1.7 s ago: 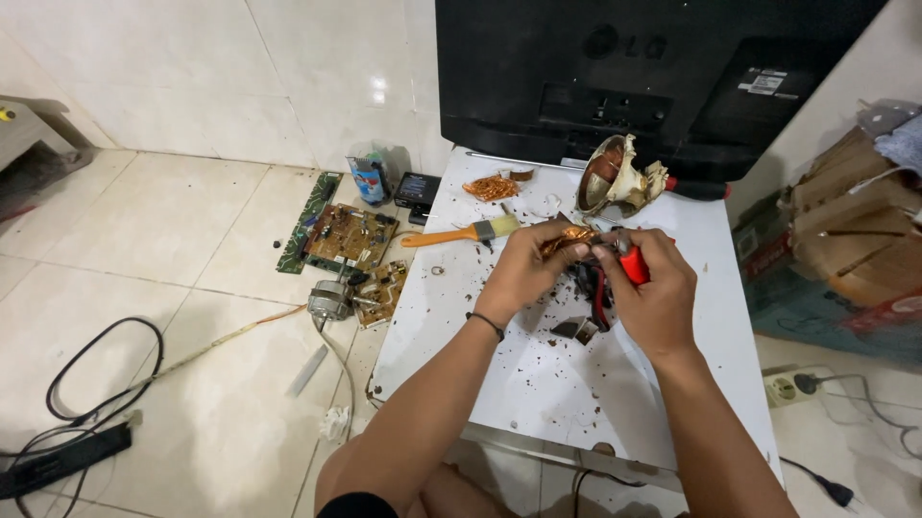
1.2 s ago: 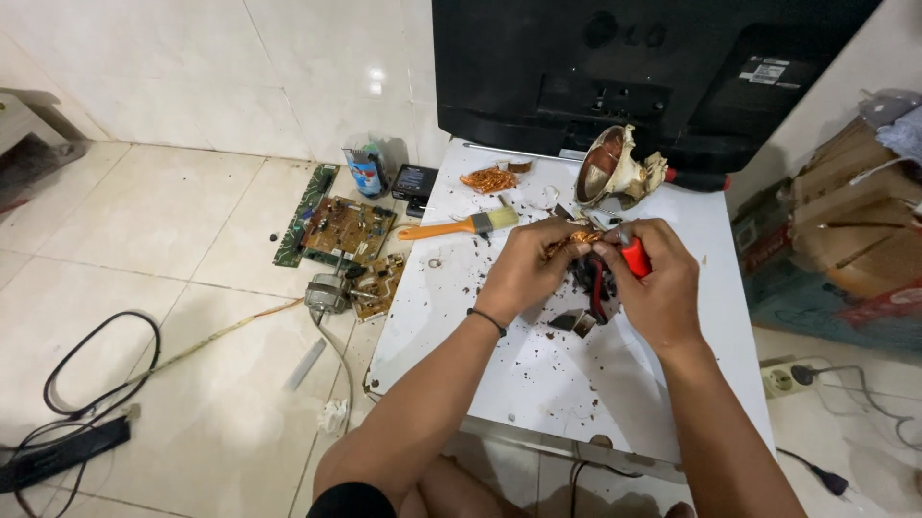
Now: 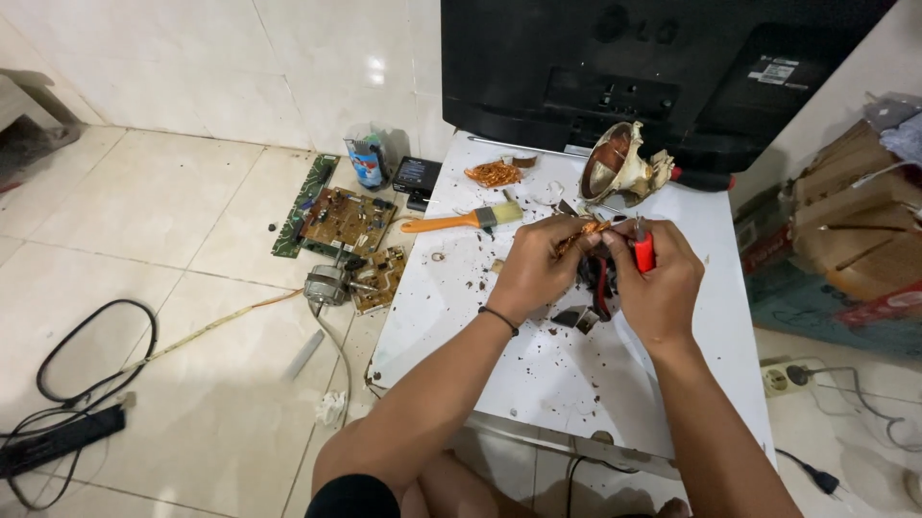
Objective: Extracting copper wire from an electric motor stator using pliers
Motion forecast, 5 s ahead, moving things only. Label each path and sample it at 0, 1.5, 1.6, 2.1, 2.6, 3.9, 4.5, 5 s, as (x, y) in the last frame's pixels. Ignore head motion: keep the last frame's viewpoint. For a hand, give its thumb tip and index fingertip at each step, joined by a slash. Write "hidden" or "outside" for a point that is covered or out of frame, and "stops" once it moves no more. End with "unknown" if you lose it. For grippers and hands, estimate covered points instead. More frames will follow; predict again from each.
copper wire coil bundle: (585, 232) (583, 225) (580, 222) (544, 205) (541, 203) (561, 163) (562, 177) (562, 184)
red utility knife: (644, 253) (631, 257) (630, 256) (628, 275) (604, 314) stops
red and black pliers: (601, 289) (601, 289) (601, 289) (601, 289) (609, 251) (610, 221) (614, 230) (615, 233)
left hand: (594, 236)/(597, 230) (598, 231)/(585, 254) (598, 229)/(581, 259) (574, 203)/(555, 205) (562, 198)/(564, 208) (566, 163)/(575, 176) (570, 179)/(575, 176) (568, 185)/(575, 179)
right hand: (606, 232)/(621, 235) (609, 236)/(618, 230) (606, 233)/(615, 230) (603, 253)/(613, 222) (594, 262)/(621, 235) (593, 245)/(596, 232) (594, 250)/(599, 240) (603, 249)/(606, 277)

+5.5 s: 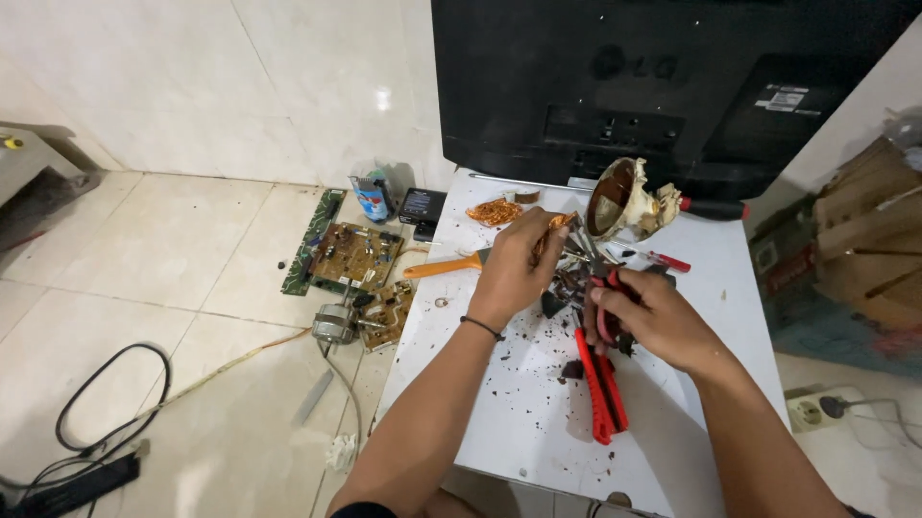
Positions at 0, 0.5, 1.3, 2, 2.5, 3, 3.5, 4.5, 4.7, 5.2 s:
copper wire coil bundle: (555, 227) (554, 226) (545, 222) (548, 216) (550, 220) (550, 221) (539, 254) (579, 256) (575, 267) (567, 273)
red and black pliers: (604, 276) (604, 278) (606, 273) (599, 278) (596, 283) (604, 281) (597, 281) (639, 269) (648, 263) (653, 257)
left hand: (561, 226)/(565, 224) (561, 225)/(574, 223) (559, 224)/(557, 248) (555, 222)/(559, 224) (561, 222)/(569, 223) (559, 223)/(563, 237) (558, 218)/(549, 253) (592, 261)/(592, 231) (563, 228)/(575, 227) (527, 200)/(585, 236)
right hand: (586, 295)/(590, 318) (572, 292)/(587, 316) (592, 292)/(604, 312) (584, 294)/(584, 301) (579, 300)/(582, 319) (595, 291)/(599, 316) (594, 304)/(611, 300) (602, 257)/(608, 262) (613, 244)/(619, 262) (627, 245)/(630, 262)

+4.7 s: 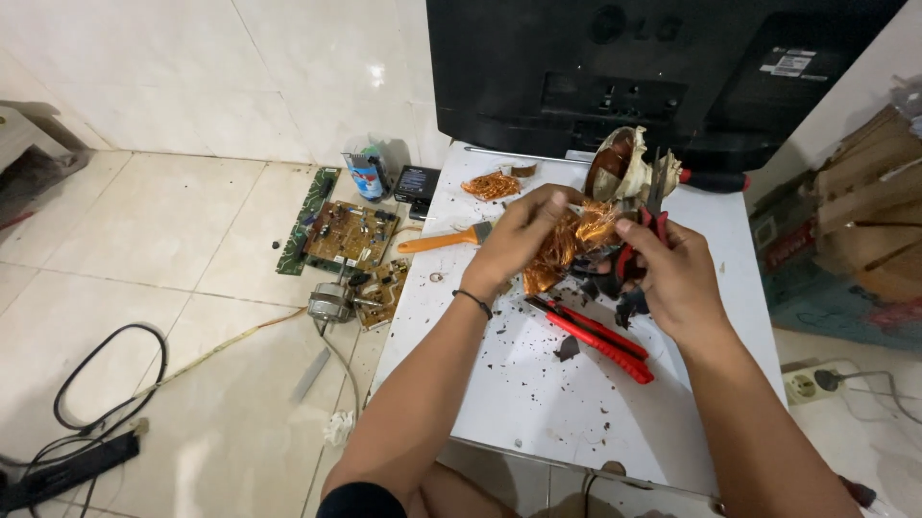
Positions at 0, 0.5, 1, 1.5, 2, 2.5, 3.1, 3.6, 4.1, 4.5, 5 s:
copper wire coil bundle: (571, 239) (563, 245) (587, 224) (546, 192) (592, 214) (593, 217) (583, 217) (543, 203) (534, 205) (517, 200) (550, 209)
red and black pliers: (648, 223) (653, 218) (657, 216) (610, 262) (628, 293) stops
left hand: (558, 198)/(571, 198) (521, 169)/(582, 207) (586, 243)/(585, 245) (555, 190)/(556, 201) (596, 230)/(586, 222) (599, 233)/(584, 225) (588, 222)/(564, 243) (547, 191)/(541, 222) (516, 182)/(542, 202) (499, 171)/(519, 188) (557, 183)/(570, 207)
right hand: (610, 214)/(616, 233) (624, 215)/(627, 233) (618, 224)/(625, 224) (598, 274)/(614, 254) (602, 235)/(608, 222) (612, 235)/(608, 240) (613, 241)/(602, 249) (609, 250)/(598, 253) (571, 259)/(564, 269) (543, 258)/(536, 257) (563, 263)/(571, 251)

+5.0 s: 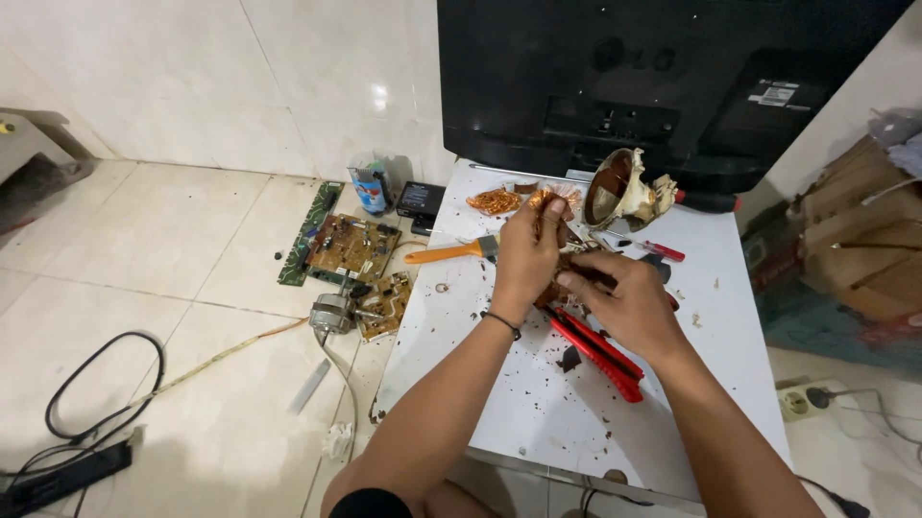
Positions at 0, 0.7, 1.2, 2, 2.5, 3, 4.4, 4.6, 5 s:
copper wire coil bundle: (552, 223) (536, 253) (570, 234) (573, 232) (551, 251) (574, 242) (596, 244) stops
left hand: (558, 199)/(571, 222) (492, 188)/(508, 197) (600, 244)/(577, 226) (561, 189)/(543, 197) (502, 176)/(525, 211) (549, 188)/(530, 134) (595, 261)/(587, 234) (597, 249)/(582, 260) (585, 236)/(564, 276)
right hand: (564, 276)/(571, 265) (560, 263)/(558, 256) (626, 238)/(625, 219) (636, 228)/(636, 220) (587, 249)/(580, 233) (623, 234)/(612, 225) (636, 224)/(624, 229) (631, 226)/(617, 234) (625, 230)/(613, 240)

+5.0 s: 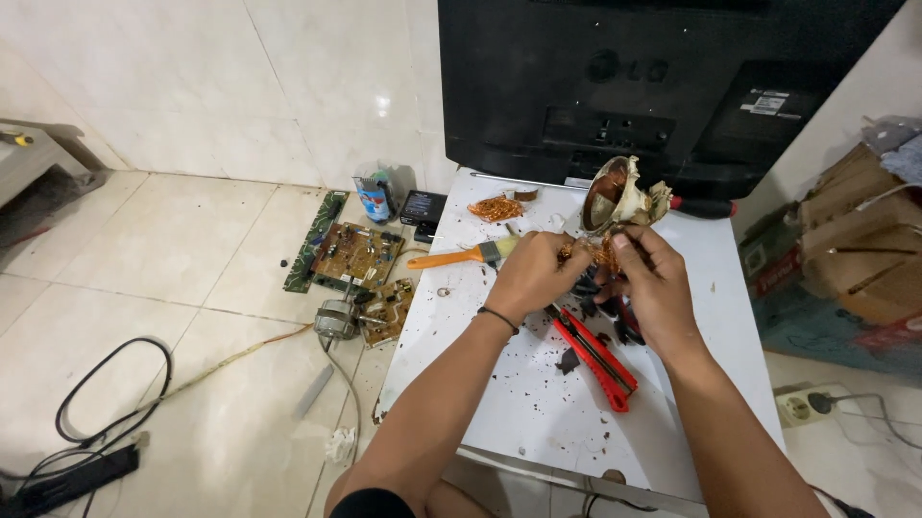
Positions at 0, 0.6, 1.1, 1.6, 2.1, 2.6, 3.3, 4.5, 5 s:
copper wire coil bundle: (594, 253) (597, 251) (609, 255) (626, 264) (607, 268) (600, 258) (598, 255) (540, 221) (559, 235)
red utility knife: (595, 358) (595, 358) (595, 358) (595, 358) (595, 358) (595, 358) (595, 358) (630, 281) (613, 263)
left hand: (581, 240)/(561, 278) (627, 274)/(614, 226) (563, 201)/(597, 215) (607, 292)/(604, 229) (586, 232)/(594, 219) (604, 253)/(597, 238) (592, 257)/(596, 246) (557, 218)/(546, 214) (572, 243)/(568, 237)
right hand: (620, 235)/(608, 244) (636, 236)/(628, 236) (665, 228)/(650, 229) (681, 224)/(666, 224) (669, 228)/(655, 228) (622, 239)/(618, 239) (611, 250)/(603, 235) (626, 244)/(618, 238) (597, 264)/(591, 230)

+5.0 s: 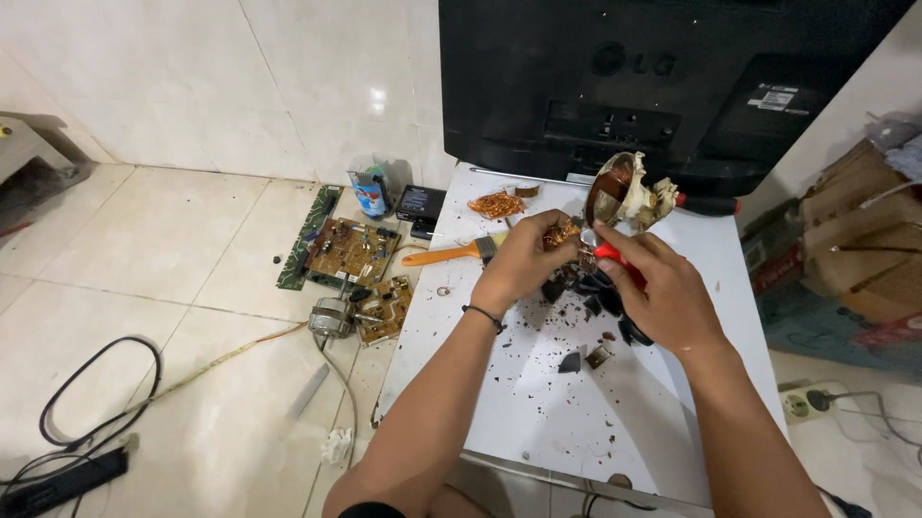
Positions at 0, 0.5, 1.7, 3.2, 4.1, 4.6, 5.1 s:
copper wire coil bundle: (562, 233) (565, 241) (577, 242) stops
left hand: (576, 241)/(571, 235) (581, 251)/(579, 238) (590, 246)/(593, 245) (588, 250)/(595, 249) (595, 246)/(592, 240) (587, 250)/(583, 250) (588, 252)/(586, 249)
right hand: (601, 264)/(596, 228) (607, 265)/(593, 229) (612, 256)/(599, 219) (609, 269)/(595, 240) (620, 249)/(602, 225) (612, 267)/(596, 232) (607, 260)/(594, 239)

